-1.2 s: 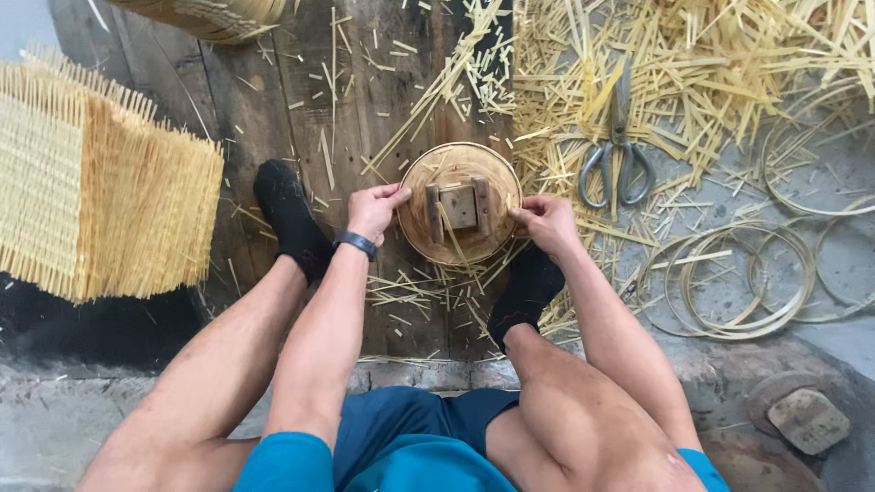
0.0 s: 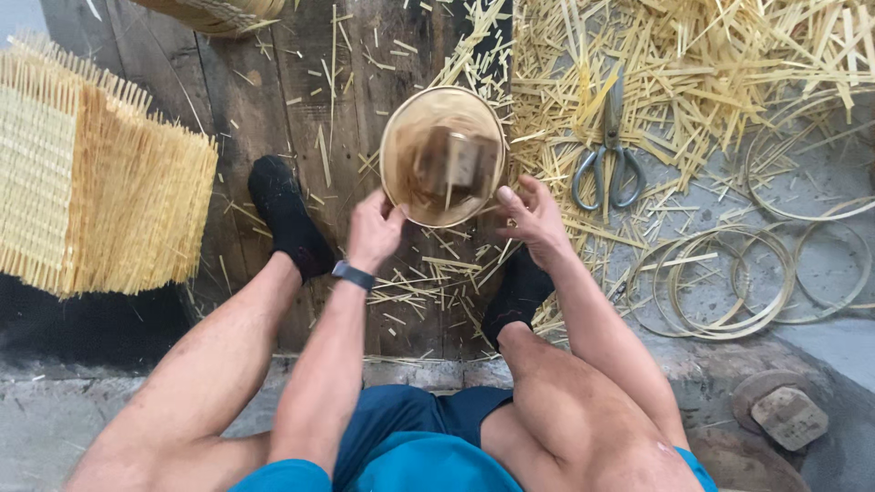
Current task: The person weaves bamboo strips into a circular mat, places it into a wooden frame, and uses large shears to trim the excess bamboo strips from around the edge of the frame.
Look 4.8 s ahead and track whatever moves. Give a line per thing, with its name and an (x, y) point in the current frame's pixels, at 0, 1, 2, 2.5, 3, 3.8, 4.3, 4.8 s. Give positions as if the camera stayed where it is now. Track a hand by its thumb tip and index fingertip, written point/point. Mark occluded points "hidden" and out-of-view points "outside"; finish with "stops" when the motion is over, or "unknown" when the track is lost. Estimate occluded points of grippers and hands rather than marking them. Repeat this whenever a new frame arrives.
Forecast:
round woven bamboo tray: (442, 156) (392, 148) (436, 174) (441, 169) outside outside outside outside
round wooden mold: (444, 164) (527, 188) hidden hidden (442, 184) stops
square woven bamboo mat: (34, 175) (34, 175) (34, 175) (34, 175) (34, 175) (34, 175) (30, 163) (47, 142)
left hand: (407, 208)/(408, 197) (326, 121)/(344, 118) (374, 118)/(395, 114) (506, 222)/(497, 184) (305, 68)/(315, 51) outside (143, 212)/(92, 203) (87, 208)/(98, 204)
right hand: (501, 192)/(516, 184) (570, 215)/(548, 208) (504, 204)/(497, 191) (513, 237)/(515, 237) (524, 237)/(524, 237) (534, 236)/(535, 235) (536, 226)/(539, 225) (539, 223)/(541, 221)

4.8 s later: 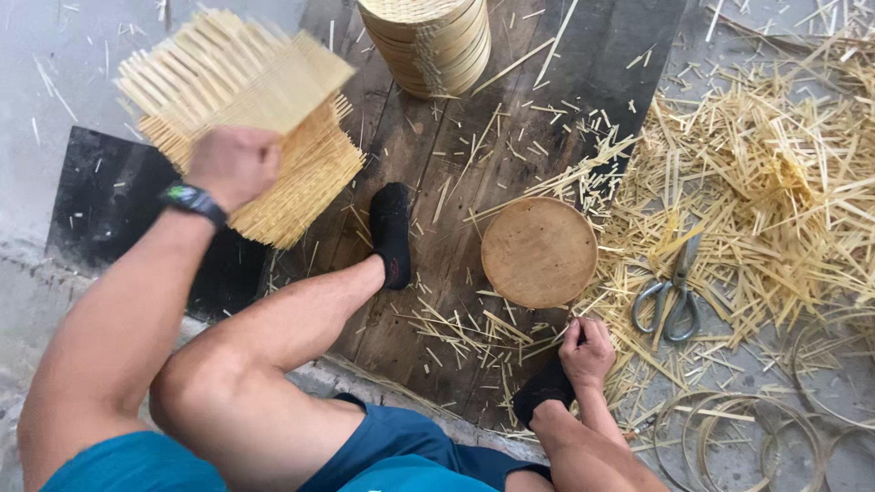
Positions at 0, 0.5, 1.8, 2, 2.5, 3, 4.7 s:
round woven bamboo tray: (417, 7) (417, 7) outside (438, 2) hidden hidden hidden
square woven bamboo mat: (273, 93) (296, 131) (291, 145) (291, 145) (300, 109) (252, 92) (253, 81)
left hand: (266, 144)/(271, 146) (312, 113)/(284, 99) outside outside/(370, 4) (348, 176)/(329, 155) (245, 151)/(244, 149) (127, 41)/(135, 62)
right hand: (575, 321)/(576, 320) (575, 318)/(577, 317) outside outside (608, 288)/(605, 289) (564, 293)/(553, 298) (593, 301)/(583, 302)

